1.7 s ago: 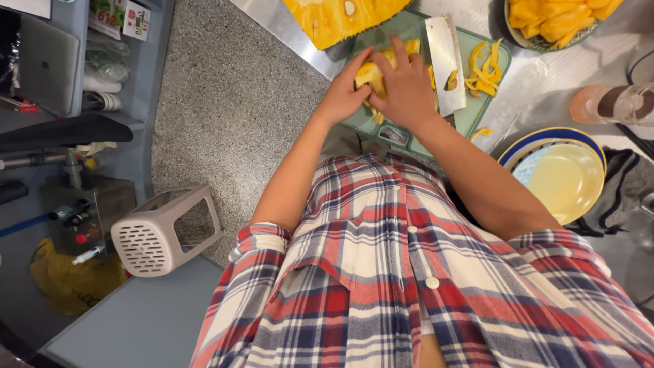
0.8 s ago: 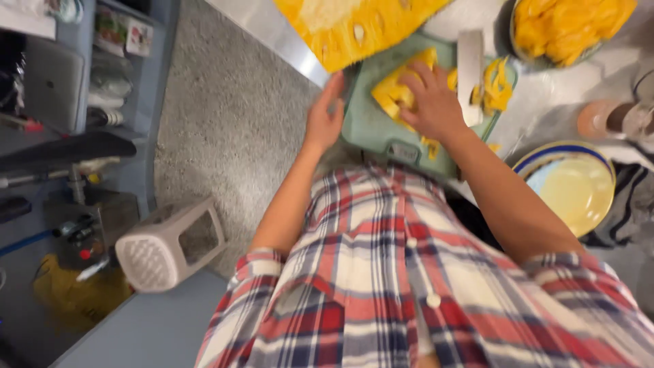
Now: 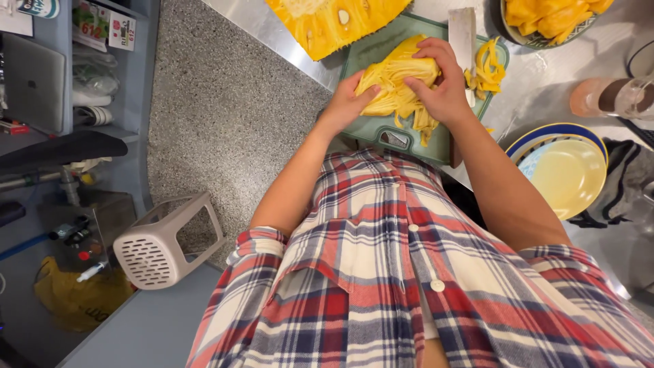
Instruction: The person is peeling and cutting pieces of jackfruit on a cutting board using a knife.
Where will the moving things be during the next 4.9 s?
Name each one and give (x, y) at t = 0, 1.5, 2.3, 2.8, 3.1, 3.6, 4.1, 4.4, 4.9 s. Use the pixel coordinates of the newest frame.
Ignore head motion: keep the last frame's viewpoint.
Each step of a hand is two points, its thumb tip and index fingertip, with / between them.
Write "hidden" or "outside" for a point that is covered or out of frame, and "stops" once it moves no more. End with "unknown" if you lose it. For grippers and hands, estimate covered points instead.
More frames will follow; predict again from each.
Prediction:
fibrous yellow jackfruit chunk: (400, 82) (401, 77) (393, 85) (389, 90) (391, 89) (400, 90) stops
left hand: (380, 88)/(383, 76) (386, 95)/(404, 58) (373, 89)/(414, 58) (373, 96)/(413, 68) (387, 106)/(415, 67) (407, 99)/(428, 71) (401, 99)/(427, 74) (398, 97)/(420, 71) (394, 85)/(414, 62)
right hand: (405, 81)/(416, 57) (394, 99)/(417, 56) (400, 96)/(421, 50) (404, 99)/(417, 60) (397, 103)/(419, 62) (406, 97)/(432, 68) (408, 99)/(432, 68) (405, 98)/(430, 65) (420, 96)/(424, 65)

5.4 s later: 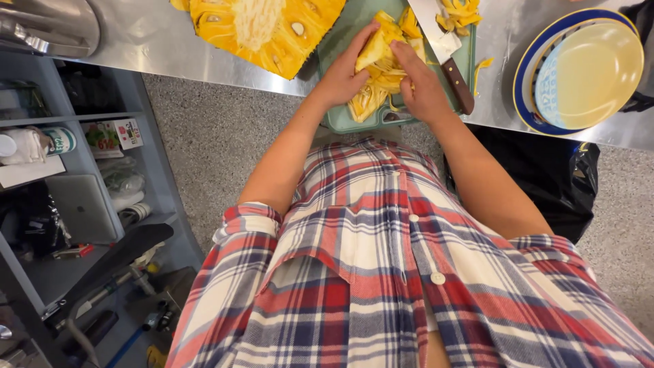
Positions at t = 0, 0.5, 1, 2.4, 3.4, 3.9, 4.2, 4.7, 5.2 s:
fibrous yellow jackfruit chunk: (379, 67) (386, 67) (392, 66) (412, 43) (407, 49) (411, 45) (423, 34) outside outside
small yellow jackfruit pod: hidden hidden hidden hidden hidden (369, 91) (371, 100) (391, 45) (417, 25)
left hand: (364, 73)/(376, 26) (371, 73)/(365, 40) (373, 77)/(366, 45) (365, 65)/(373, 63) (369, 74)/(368, 76) (362, 76)/(369, 67) (378, 84)/(379, 85) (387, 30)/outside (427, 38)/(430, 16)
right hand: (407, 78)/(394, 44) (374, 79)/(368, 46) (378, 72)/(372, 53) (425, 35)/(418, 30) (390, 49)/(388, 43) (395, 47)/(394, 40) (391, 45)/(392, 39) (421, 28)/(415, 21) (432, 38)/(430, 29)

